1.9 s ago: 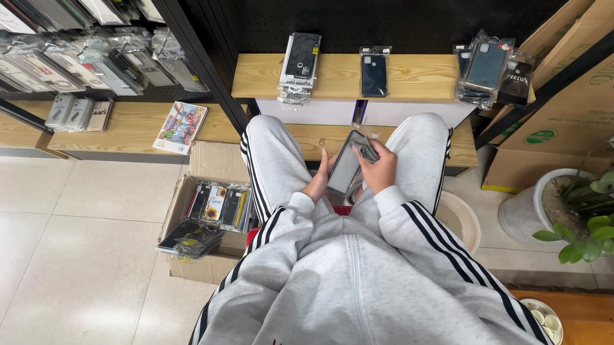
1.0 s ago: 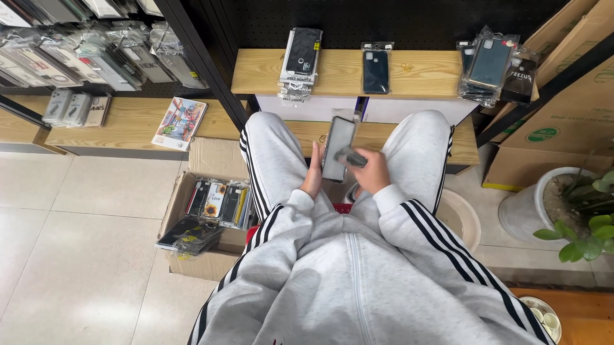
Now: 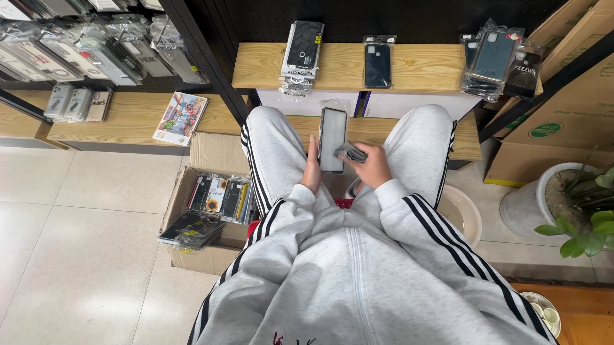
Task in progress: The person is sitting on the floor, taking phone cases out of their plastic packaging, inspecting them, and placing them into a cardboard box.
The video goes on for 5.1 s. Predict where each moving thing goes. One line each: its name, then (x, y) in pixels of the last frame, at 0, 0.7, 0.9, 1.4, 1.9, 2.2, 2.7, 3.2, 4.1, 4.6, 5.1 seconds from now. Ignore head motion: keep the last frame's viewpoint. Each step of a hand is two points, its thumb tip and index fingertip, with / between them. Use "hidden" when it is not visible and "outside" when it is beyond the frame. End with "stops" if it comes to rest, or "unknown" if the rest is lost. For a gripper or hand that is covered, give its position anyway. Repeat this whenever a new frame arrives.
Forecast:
black phone case with gray lining in plastic bag: (333, 141) (347, 150) (350, 158) (346, 151) (331, 140) (345, 150) (337, 142) (351, 161) (346, 151) (344, 149) (352, 160)
folded gray cloth: (352, 153) (373, 142) (379, 140) (375, 141) (356, 151) (374, 140) (360, 149) (369, 143) (349, 163) (351, 163) (375, 143)
left hand: (313, 139)/(323, 133) (338, 139)/(338, 139) (338, 143)/(344, 143) (328, 142)/(345, 137) (311, 141)/(315, 135) (324, 137)/(341, 134) (318, 137)/(325, 134) (336, 141)/(354, 146) (317, 138)/(345, 138) (315, 139)/(340, 138) (331, 139)/(358, 143)
right hand: (341, 156)/(345, 151) (358, 140)/(365, 140) (368, 134)/(371, 136) (361, 137)/(367, 136) (342, 154)/(348, 150) (359, 136)/(365, 135) (344, 150)/(353, 145) (356, 142)/(362, 139) (336, 166)/(338, 158) (335, 169)/(337, 158) (359, 140)/(365, 137)

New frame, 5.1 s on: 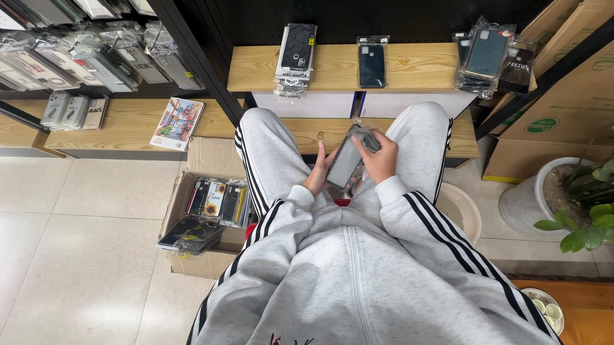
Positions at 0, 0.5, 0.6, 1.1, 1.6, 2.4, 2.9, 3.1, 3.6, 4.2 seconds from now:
black phone case with gray lining in plastic bag: (345, 157) (342, 155) (339, 148) (335, 146) (308, 136) (369, 73) (371, 63) stops
folded gray cloth: (368, 140) (365, 140) (351, 152) (352, 146) (337, 167) (374, 109) (376, 101) (368, 107) (366, 116) (364, 119)
left hand: (323, 137)/(351, 141) (321, 136)/(348, 139) (315, 135)/(338, 134) (325, 133)/(332, 133) (312, 134)/(291, 124) (314, 139)/(300, 128) (328, 145)/(330, 137) (319, 123)/(326, 122) (296, 78)/(294, 86) (292, 71)/(293, 74)
right hand: (353, 138)/(359, 135) (351, 141)/(356, 135) (332, 159)/(337, 149) (337, 149)/(345, 145) (326, 171)/(329, 157) (380, 91)/(377, 92) (383, 81)/(378, 92) (372, 90)/(373, 94) (369, 101)/(368, 105) (367, 104)/(365, 108)

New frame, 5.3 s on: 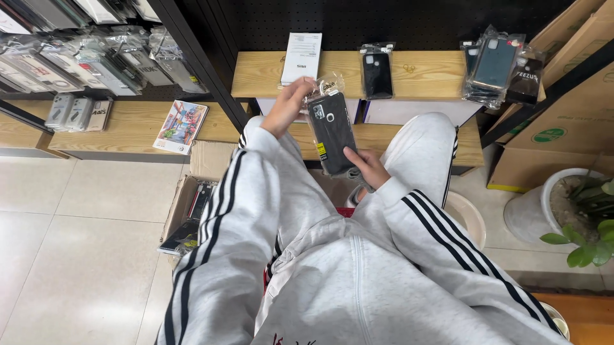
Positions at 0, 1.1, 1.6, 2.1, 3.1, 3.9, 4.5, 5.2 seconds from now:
folded gray cloth: (359, 175) (364, 147) (361, 154) (366, 154) (356, 166) (357, 168) (351, 173) (375, 157)
black phone case in plastic bag with yellow sticker: (332, 132) (341, 166) (333, 165) (342, 168) (343, 170) (345, 177) (339, 170) (352, 184)
left hand: (316, 84)/(321, 86) (329, 146)/(332, 143) (322, 148)/(327, 146) (336, 148)/(346, 150) (326, 152)/(328, 145) (329, 154)/(338, 157) (317, 145)/(331, 138) (344, 156)/(347, 150)
right hand: (346, 150)/(339, 159) (351, 144)/(354, 136) (347, 150)/(348, 143) (350, 150)/(351, 142) (343, 165)/(340, 157) (345, 166)/(341, 159) (337, 175)/(334, 166) (364, 151)/(364, 144)

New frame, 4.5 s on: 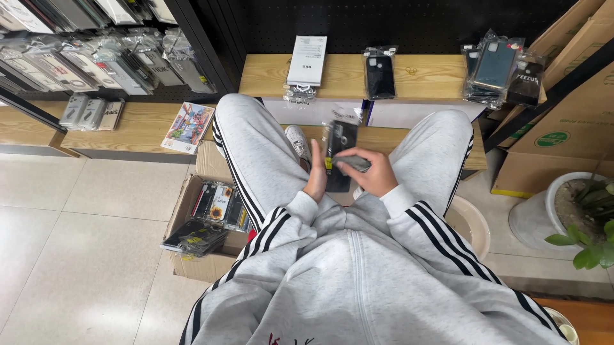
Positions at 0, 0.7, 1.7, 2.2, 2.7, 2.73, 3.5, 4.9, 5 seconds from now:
folded gray cloth: (352, 162) (376, 146) (364, 150) (362, 152) (359, 156) (359, 156) (374, 142) (375, 145) (360, 156)
black phone case in plastic bag with yellow sticker: (340, 156) (352, 168) (339, 155) (335, 153) (330, 150) (331, 150) (343, 159) (347, 163) (341, 156)
left hand: (319, 133)/(333, 131) (345, 142)/(349, 141) (336, 159)/(341, 149) (330, 157)/(333, 146) (328, 155)/(329, 138) (328, 156)/(329, 138) (338, 162)/(343, 147) (345, 164)/(350, 146) (325, 151)/(332, 146)
right hand: (339, 164)/(336, 155) (365, 141)/(365, 133) (351, 151)/(350, 142) (349, 153)/(348, 144) (345, 157)/(344, 147) (345, 156)/(343, 147) (361, 138)/(362, 129) (360, 138)/(363, 132) (345, 155)/(345, 146)

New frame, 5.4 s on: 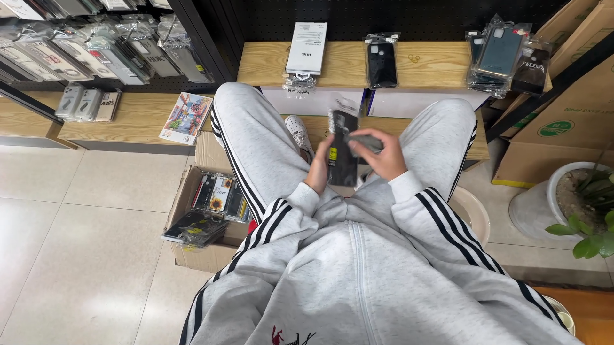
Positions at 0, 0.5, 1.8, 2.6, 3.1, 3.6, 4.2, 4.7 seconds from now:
folded gray cloth: (366, 143) (365, 143) (344, 164) (364, 142) (360, 146) (360, 145) stops
black phone case in plastic bag with yellow sticker: (342, 148) (339, 147) (320, 139) (334, 142) (326, 139) (327, 139) (330, 141) (333, 142)
left hand: (333, 135)/(343, 132) (326, 134)/(334, 131) (308, 132)/(322, 133) (324, 134)/(334, 139) (317, 131)/(327, 134) (318, 129)/(330, 135) (321, 131)/(332, 136) (325, 132)/(335, 138)
right hand: (349, 143)/(349, 135) (348, 145)/(347, 136) (329, 172)/(326, 164) (347, 144)/(347, 135) (344, 150)/(343, 141) (344, 150)/(345, 140) (347, 146)/(347, 137) (345, 145)/(347, 136)

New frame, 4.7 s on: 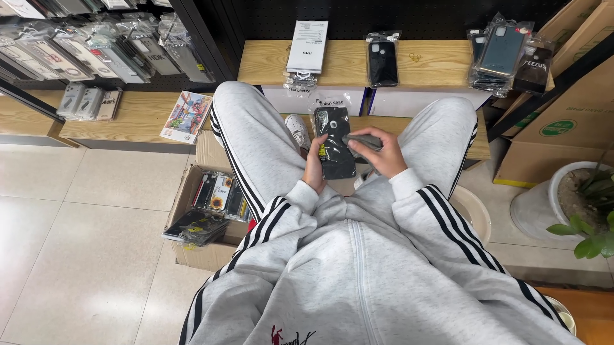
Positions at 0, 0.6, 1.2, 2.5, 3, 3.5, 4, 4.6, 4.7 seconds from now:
folded gray cloth: (365, 142) (386, 129) (365, 142) (382, 130) (384, 131) (368, 142) (361, 145) (375, 137) (381, 133)
black phone case in plastic bag with yellow sticker: (335, 142) (353, 156) (347, 156) (353, 142) (360, 150) (355, 150) (350, 149) (354, 151) (359, 154)
left hand: (326, 131)/(337, 138) (358, 150)/(362, 145) (338, 134)/(358, 143) (356, 145)/(356, 137) (368, 142)/(366, 137) (345, 132)/(360, 140) (325, 132)/(351, 136) (333, 134)/(359, 142) (333, 135)/(361, 141)
right hand: (346, 145)/(349, 135) (371, 124)/(374, 119) (349, 140)/(350, 131) (369, 125)/(372, 120) (368, 127)/(371, 122) (353, 139)/(354, 134) (345, 150)/(342, 142) (358, 134)/(360, 128) (368, 128)/(370, 122)

